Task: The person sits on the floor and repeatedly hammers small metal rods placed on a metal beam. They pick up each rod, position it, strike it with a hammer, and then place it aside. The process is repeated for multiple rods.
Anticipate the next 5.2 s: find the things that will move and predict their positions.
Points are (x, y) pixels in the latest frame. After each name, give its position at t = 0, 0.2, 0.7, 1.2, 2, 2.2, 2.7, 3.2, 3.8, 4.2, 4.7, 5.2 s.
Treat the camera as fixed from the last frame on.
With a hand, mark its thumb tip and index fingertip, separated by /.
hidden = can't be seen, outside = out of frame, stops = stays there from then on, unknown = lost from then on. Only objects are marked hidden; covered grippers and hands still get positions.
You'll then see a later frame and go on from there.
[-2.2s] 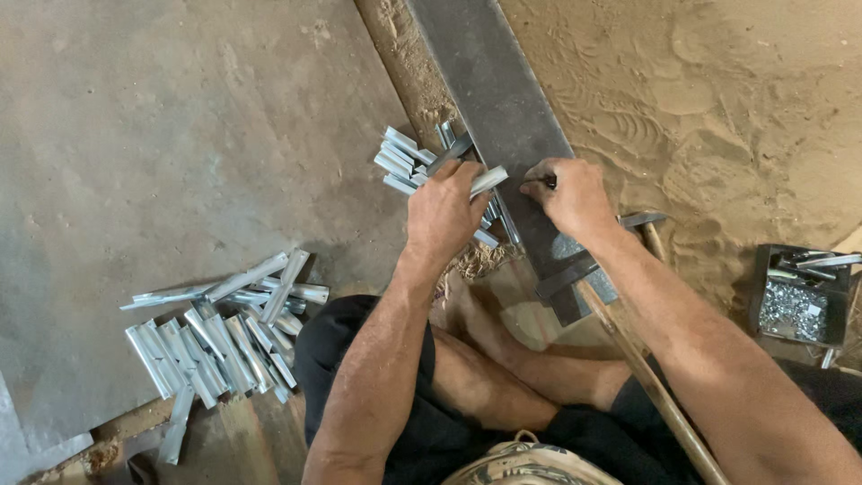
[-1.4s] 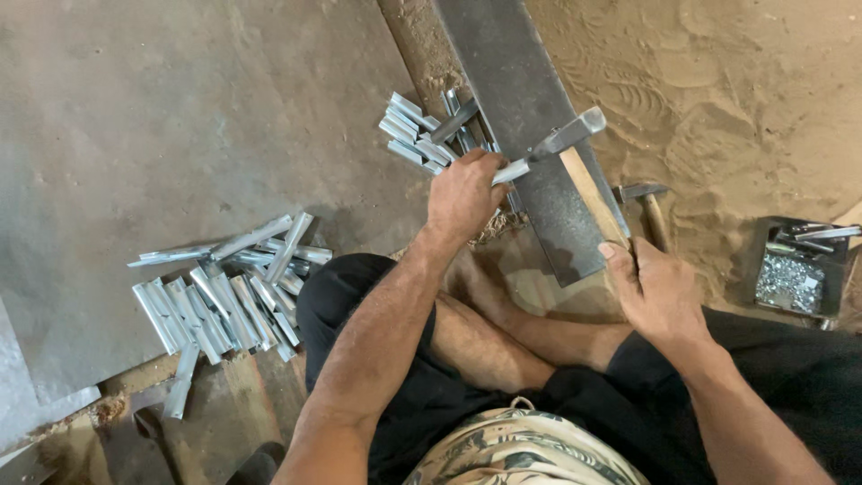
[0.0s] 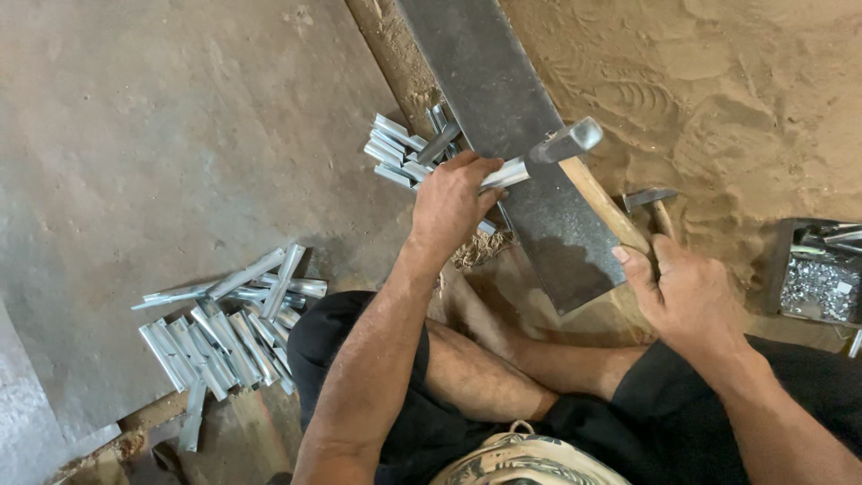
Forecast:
long wooden-handled hammer: (606, 209) (584, 211) (587, 208) (671, 224) (618, 295) (618, 295) (618, 295) (604, 241) (583, 226) (629, 192) (597, 192) (577, 203)
folded silver metal rod: (496, 178) (495, 179) (499, 181) (489, 171) (446, 110) (459, 115) (438, 117) (486, 189) (488, 192) (480, 164) (494, 168) (490, 172)
left hand: (503, 195)/(498, 163) (505, 194)/(501, 164) (502, 196)/(498, 166) (497, 187)/(486, 161) (468, 125)/(478, 123) (478, 133)/(478, 124) (427, 108)/(465, 125) (497, 200)/(486, 173) (496, 206)/(488, 180) (496, 176)/(480, 148) (506, 182)/(493, 155) (502, 185)/(493, 160)
right hand: (620, 257)/(654, 274) (603, 254)/(640, 270) (607, 255)/(631, 280) (628, 249)/(629, 247) (655, 225)/(642, 217) (621, 175)/(615, 171) (539, 147)/(547, 142) (632, 292)/(644, 284) (601, 265)/(619, 258) (649, 242)/(674, 245) (615, 244)/(635, 235) (599, 253)/(620, 252)

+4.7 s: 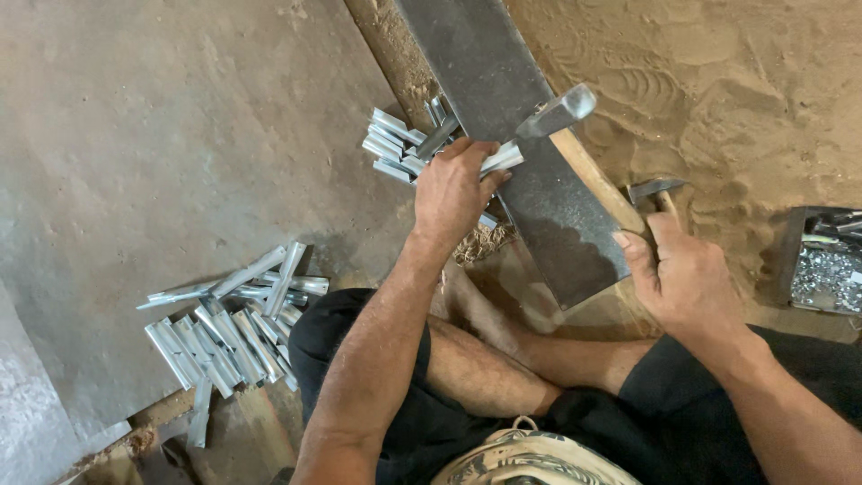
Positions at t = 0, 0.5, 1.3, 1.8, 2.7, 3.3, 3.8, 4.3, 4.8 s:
long wooden-handled hammer: (599, 185) (579, 196) (608, 235) (581, 194) (623, 306) (623, 306) (623, 306) (625, 250) (599, 186)
folded silver metal rod: (494, 162) (490, 165) (489, 168) (491, 173) (467, 151) (472, 147) (480, 144) (493, 160) (496, 159)
left hand: (507, 176)/(493, 148) (503, 179)/(493, 153) (501, 182)/(491, 152) (504, 187)/(495, 160) (484, 162)/(468, 134) (491, 163)/(473, 137) (498, 162)/(485, 130) (509, 175)/(500, 146) (506, 173)/(499, 144)
right hand: (619, 237)/(640, 228) (603, 247)/(625, 244) (640, 280)/(652, 293) (615, 240)/(643, 244) (551, 150)/(551, 137) (539, 148)/(539, 136) (527, 154)/(537, 147) (629, 299)/(656, 297) (629, 236)/(632, 248)

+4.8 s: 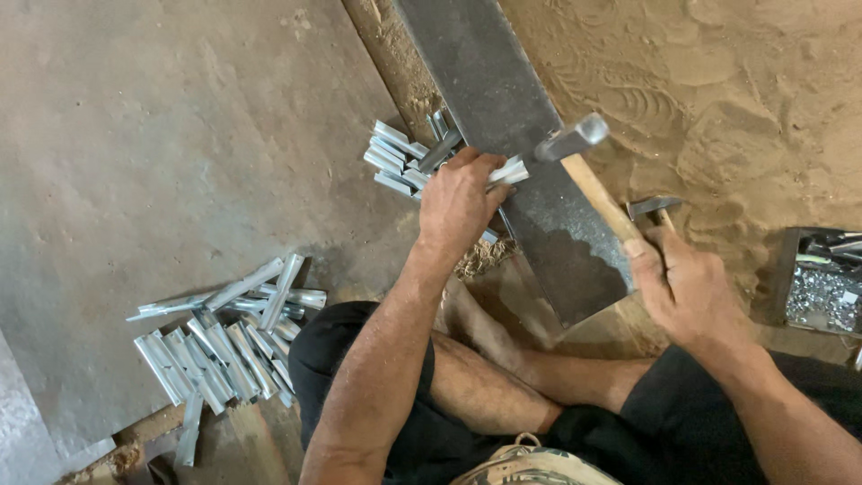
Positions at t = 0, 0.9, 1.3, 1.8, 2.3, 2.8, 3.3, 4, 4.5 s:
long wooden-handled hammer: (602, 205) (597, 226) (691, 251) (623, 292) (646, 330) (646, 330) (646, 330) (594, 235) (582, 234)
folded silver metal rod: (500, 175) (499, 186) (501, 179) (381, 213) (270, 244) stops
folded silver metal rod: hidden hidden hidden (441, 207) (426, 202) (414, 150) (476, 172) (497, 213) (500, 209)
left hand: (508, 189)/(501, 159) (507, 195)/(494, 172) (509, 196)/(496, 171) (343, 217)/(319, 175) (460, 226)/(465, 218) (410, 143)/(399, 145) (488, 185)/(479, 158) (505, 221)/(500, 199) (505, 227)/(499, 196)
right hand: (630, 254)/(633, 266) (613, 246)/(605, 273) (627, 262)/(638, 274) (628, 284)/(640, 307) (651, 247)/(637, 235) (633, 219)/(625, 210) (536, 173)/(542, 160) (617, 278)/(627, 257) (604, 278)/(622, 260)

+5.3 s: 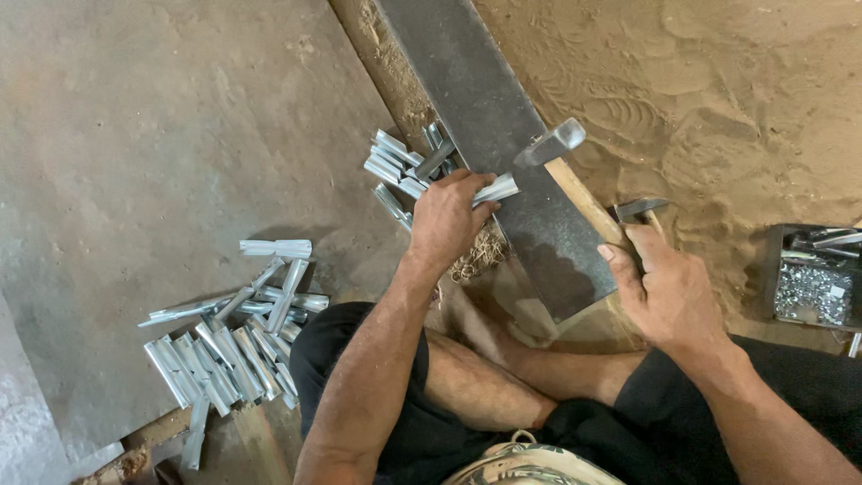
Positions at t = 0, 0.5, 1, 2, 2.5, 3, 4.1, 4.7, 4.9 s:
long wooden-handled hammer: (589, 206) (567, 214) (579, 211) (565, 212) (568, 209) (572, 210) (599, 310) stops
folded silver metal rod: (489, 191) (491, 193) (489, 193) (490, 193) (490, 192) (489, 193) (481, 168) (463, 149) (444, 152)
left hand: (495, 207)/(492, 179) (496, 208)/(491, 179) (496, 206)/(490, 180) (495, 209)/(488, 181) (495, 208)/(490, 179) (495, 206)/(487, 178) (473, 173)/(488, 141) (469, 157)/(495, 135) (457, 146)/(474, 148)
right hand: (605, 254)/(617, 236) (592, 254)/(607, 237) (596, 250)/(610, 230) (588, 253)/(604, 229) (592, 250)/(605, 227) (601, 248)/(598, 246) (652, 234)/(631, 272) (585, 237)/(575, 235) (563, 186)/(554, 179)

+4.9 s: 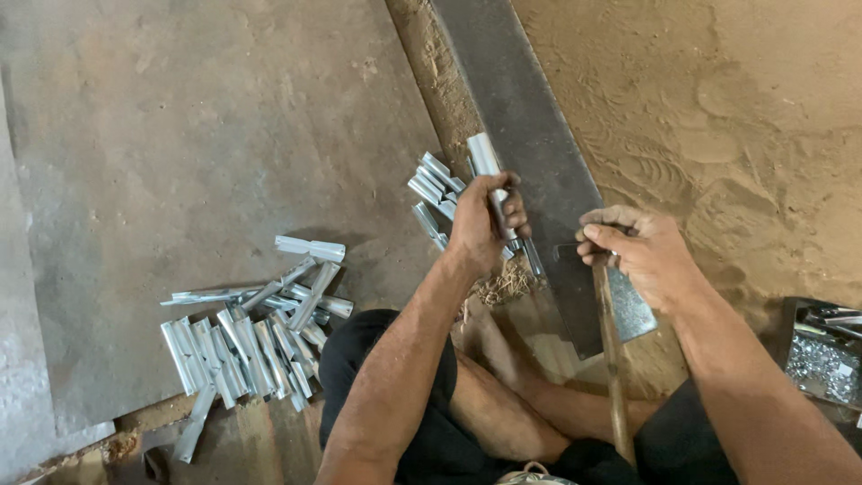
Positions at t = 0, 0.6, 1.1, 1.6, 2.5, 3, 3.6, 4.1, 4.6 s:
long wooden-handled hammer: (612, 350) (612, 350) (627, 334) (599, 277) (640, 262) (630, 258) (641, 238) (649, 295) (660, 378)
folded silver metal rod: (492, 182) (509, 178) (522, 238) (519, 240) (525, 221) (527, 223) (521, 212) (408, 197) (295, 259)
left hand: (501, 178)/(518, 183) (522, 193)/(511, 164) (531, 252)/(524, 229) (524, 251)/(520, 230) (536, 235)/(530, 210) (533, 237)/(530, 213) (527, 224)/(517, 201) (407, 205)/(388, 176) (442, 219)/(425, 208)
right hand: (594, 230)/(586, 223) (546, 220)/(555, 212) (617, 349)/(632, 346) (625, 317)/(635, 321) (652, 312)/(669, 314) (634, 308)/(653, 316) (643, 292)/(655, 297) (634, 315)/(631, 331) (669, 296)/(658, 285)

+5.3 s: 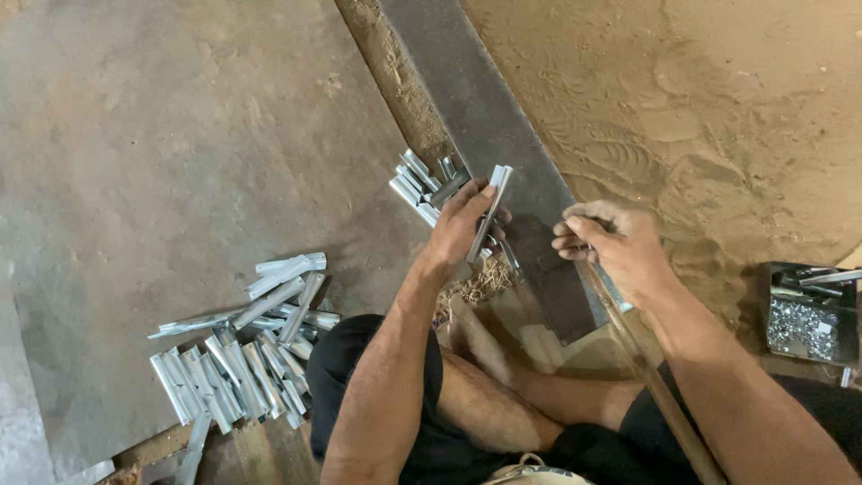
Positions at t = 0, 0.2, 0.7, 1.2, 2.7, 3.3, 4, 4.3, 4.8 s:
long wooden-handled hammer: (636, 357) (636, 357) (627, 342) (590, 253) (579, 240) (600, 258) (620, 286) (629, 344) (629, 344)
folded silver metal rod: (489, 213) (496, 197) (498, 227) (498, 228) (502, 215) (499, 213) (484, 220) (475, 181) (472, 162)
left hand: (494, 197)/(501, 186) (506, 209)/(492, 190) (506, 235)/(497, 217) (501, 237)/(495, 217) (506, 227)/(503, 204) (505, 227)/(494, 207) (483, 204)/(475, 181) (486, 189)/(488, 161) (489, 178)/(474, 148)
right hand: (573, 221)/(564, 217) (537, 211)/(539, 205) (615, 321)/(648, 316) (613, 293)/(637, 302) (601, 284)/(629, 298) (610, 281)/(618, 299) (620, 296)/(625, 325) (648, 300)/(629, 299) (587, 200)/(578, 194)

